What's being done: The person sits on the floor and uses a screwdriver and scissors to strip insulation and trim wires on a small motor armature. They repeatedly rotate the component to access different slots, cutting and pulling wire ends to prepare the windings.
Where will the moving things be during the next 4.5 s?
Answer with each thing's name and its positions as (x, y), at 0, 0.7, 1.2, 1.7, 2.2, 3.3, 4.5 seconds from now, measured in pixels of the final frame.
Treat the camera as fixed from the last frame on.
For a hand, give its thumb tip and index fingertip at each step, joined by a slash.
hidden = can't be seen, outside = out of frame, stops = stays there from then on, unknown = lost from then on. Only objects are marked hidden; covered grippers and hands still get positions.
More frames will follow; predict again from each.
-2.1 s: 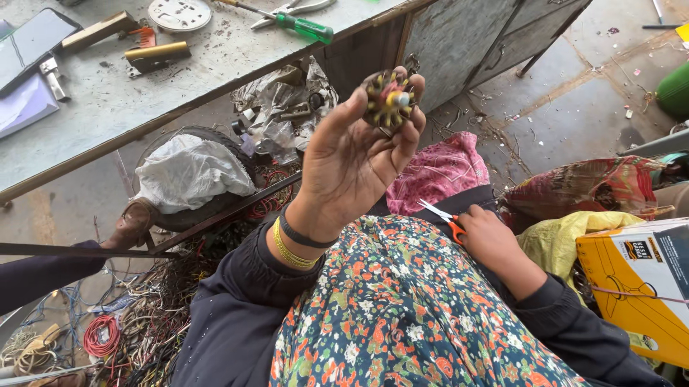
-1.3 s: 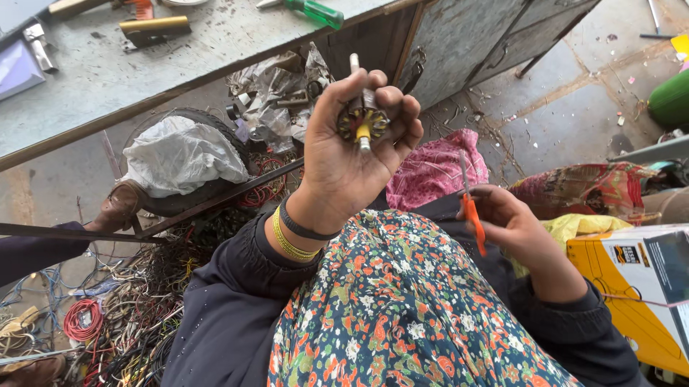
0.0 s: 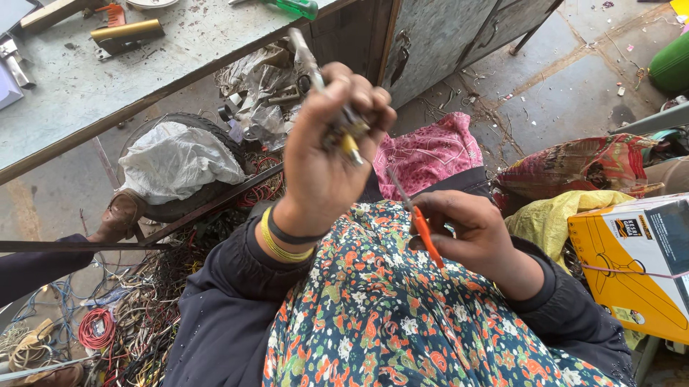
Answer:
small motor armature: (338, 125) (362, 136) (359, 140) (357, 135) (364, 141) (346, 123) (386, 116)
left hand: (335, 89)/(343, 99) (366, 109)/(374, 111) (364, 114)/(370, 115) (360, 108)/(366, 111) (370, 117)/(375, 116) (333, 82)/(352, 95) (361, 80)/(407, 84)
right hand: (419, 240)/(413, 205) (429, 259)/(408, 218) (439, 254)/(404, 226) (449, 254)/(411, 226) (461, 256)/(412, 236) (430, 248)/(406, 212) (431, 247)/(413, 208)

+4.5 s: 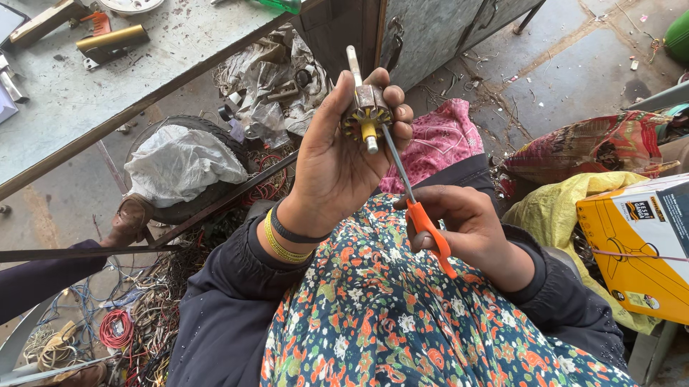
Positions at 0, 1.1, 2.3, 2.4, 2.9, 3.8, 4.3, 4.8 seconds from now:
small motor armature: (365, 112) (373, 124) (370, 111) (381, 109) (374, 131) (353, 144) (360, 152) (354, 157)
orange-handled scissors: (416, 210) (417, 218) (410, 219) (411, 216) (412, 230) (415, 232) (414, 238) (414, 237)
left hand: (337, 77)/(384, 77) (362, 102)/(391, 96) (342, 94)/(372, 74) (354, 106)/(379, 63) (344, 115)/(383, 105) (333, 96)/(353, 125) (351, 108)/(376, 124) (352, 121)/(369, 129)
right hand: (422, 241)/(404, 202) (423, 256)/(407, 218) (401, 250)/(401, 196) (399, 242)/(402, 190) (401, 259)/(399, 205) (414, 275)/(399, 219) (428, 287)/(393, 236) (437, 283)/(390, 241)

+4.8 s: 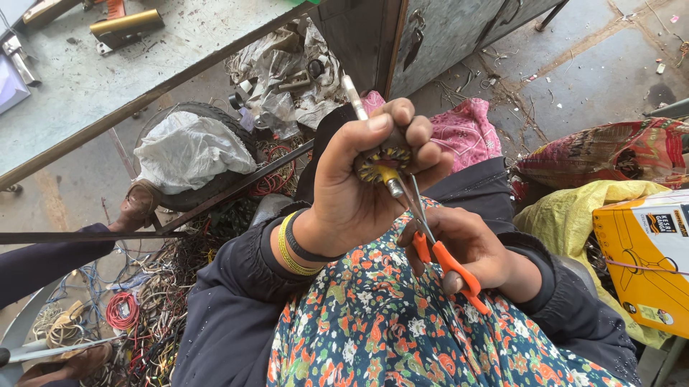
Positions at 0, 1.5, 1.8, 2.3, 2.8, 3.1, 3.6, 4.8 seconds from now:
small motor armature: (379, 156) (366, 113) (350, 81) (359, 111) (367, 139) (370, 145) (373, 149) (376, 164)
orange-handled scissors: (432, 241) (454, 201) (441, 214) (433, 217) (424, 234) (428, 236) (423, 233) (428, 243)
left hand: (379, 118)/(396, 128) (412, 153)/(356, 74) (335, 113)/(350, 30) (400, 154)/(388, 84) (384, 178)/(410, 126) (360, 158)/(408, 135) (383, 187)/(410, 145) (404, 223)/(427, 147)
right hand: (456, 290)/(406, 243) (436, 244)/(437, 184) (422, 248)/(426, 188) (417, 254)/(422, 192) (430, 284)/(407, 223) (448, 283)/(407, 237) (445, 274)/(399, 235) (458, 287)/(405, 251)

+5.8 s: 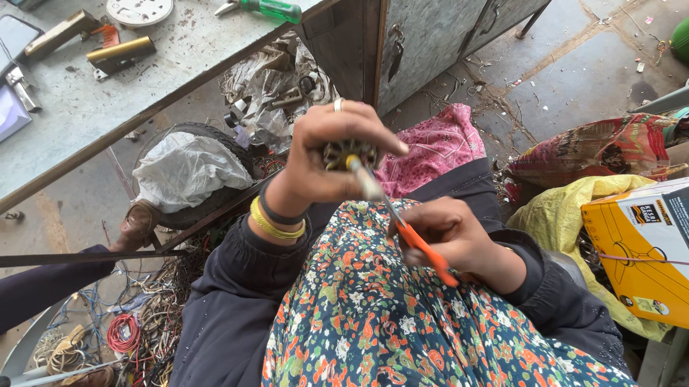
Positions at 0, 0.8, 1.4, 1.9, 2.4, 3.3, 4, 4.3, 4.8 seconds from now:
small motor armature: (350, 157) (355, 154) (373, 135) (361, 124) (398, 153) (365, 151) (371, 152) (368, 141) (362, 178)
orange-handled scissors: (404, 226) (421, 221) (407, 205) (404, 217) (419, 205) (427, 227) (424, 210) (431, 190) (424, 247)
left hand: (379, 198)/(398, 146) (394, 203)/(413, 135) (405, 158)/(410, 117) (333, 98)/(389, 97) (435, 183)/(425, 138) (406, 202)/(402, 128) (404, 201)/(401, 154) (409, 180)/(396, 135) (400, 238)/(423, 153)
right hand: (407, 262)/(395, 233) (435, 250)/(406, 241) (395, 224)/(403, 196) (401, 255)/(385, 208) (400, 213)/(416, 181) (435, 273)/(417, 231) (420, 233)/(421, 187) (423, 211)/(432, 167) (450, 285)/(403, 256)

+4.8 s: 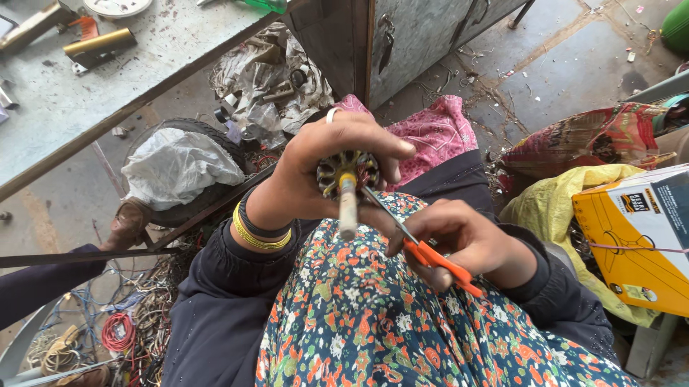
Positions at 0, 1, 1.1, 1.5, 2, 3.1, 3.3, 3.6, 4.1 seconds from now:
small motor armature: (347, 174) (346, 156) (348, 159) (355, 171) (352, 162) (349, 142) (350, 141) (362, 136) (351, 140)
orange-handled scissors: (415, 242) (406, 199) (403, 206) (416, 231) (418, 216) (399, 196) (398, 191) (405, 201) (407, 200)
left hand: (388, 234)/(408, 147) (384, 170)/(379, 141) (381, 170)/(379, 145) (391, 186)/(391, 166) (376, 169)/(378, 145) (370, 148)/(369, 123) (385, 143)/(375, 119) (383, 156)/(380, 120) (389, 176)/(380, 129)
right hand: (440, 280)/(394, 252) (399, 225)/(400, 177) (399, 234)/(397, 186) (442, 281)/(397, 232) (430, 259)/(402, 220) (390, 217)/(388, 178) (390, 209)/(389, 167) (410, 225)/(401, 176) (415, 222)/(405, 182)

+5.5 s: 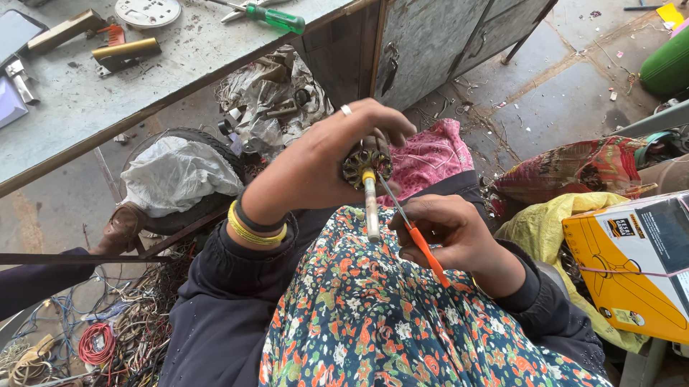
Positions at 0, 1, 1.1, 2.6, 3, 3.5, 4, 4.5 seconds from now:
small motor armature: (366, 168) (367, 155) (367, 154) (378, 174) (372, 172) (345, 187) (337, 195) (341, 200)
orange-handled scissors: (412, 229) (411, 213) (411, 212) (423, 236) (423, 226) (408, 233) (401, 244) (398, 248)
left hand: (389, 194)/(402, 140) (393, 179)/(391, 140) (394, 179)/(391, 140) (387, 194)/(401, 157) (375, 181)/(394, 149) (345, 175)/(357, 167) (355, 210)/(358, 178) (351, 206)/(362, 183)
right hand: (406, 260)/(398, 224) (401, 231)/(400, 198) (401, 225)/(402, 192) (423, 274)/(399, 221) (414, 252)/(401, 222) (405, 261)/(389, 240) (405, 282)/(383, 246) (400, 288)/(380, 252)

